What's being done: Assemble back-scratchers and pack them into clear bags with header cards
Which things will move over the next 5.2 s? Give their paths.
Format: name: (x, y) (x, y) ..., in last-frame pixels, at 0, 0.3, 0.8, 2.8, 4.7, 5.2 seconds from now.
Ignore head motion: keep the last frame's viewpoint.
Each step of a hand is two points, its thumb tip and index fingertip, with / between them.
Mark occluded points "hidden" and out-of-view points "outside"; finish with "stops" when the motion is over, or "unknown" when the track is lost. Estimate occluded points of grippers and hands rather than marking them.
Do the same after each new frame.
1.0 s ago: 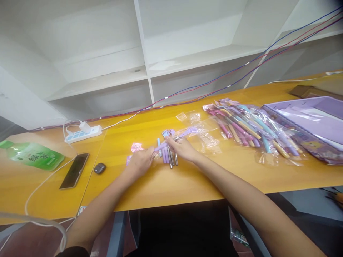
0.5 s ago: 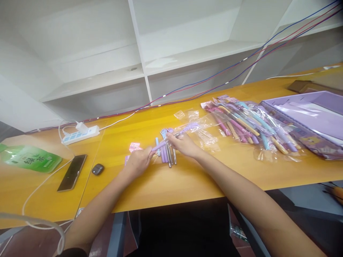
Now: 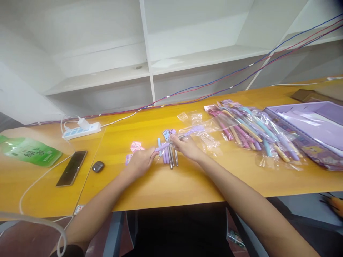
purple back-scratcher with metal shaft: (178, 139) (177, 143) (166, 139) (162, 132) (167, 144) (176, 151)
clear plastic bag: (201, 128) (201, 139) (196, 126) (196, 129) (204, 140) (204, 140)
left hand: (156, 152)/(152, 156) (152, 149)/(156, 142) (151, 149)/(151, 145) (150, 149)/(151, 152) unknown
right hand: (168, 135)/(176, 146) (160, 142)/(163, 152) (182, 123)/(182, 137) (191, 119)/(201, 118) (159, 150)/(161, 153) (152, 152)/(172, 157)

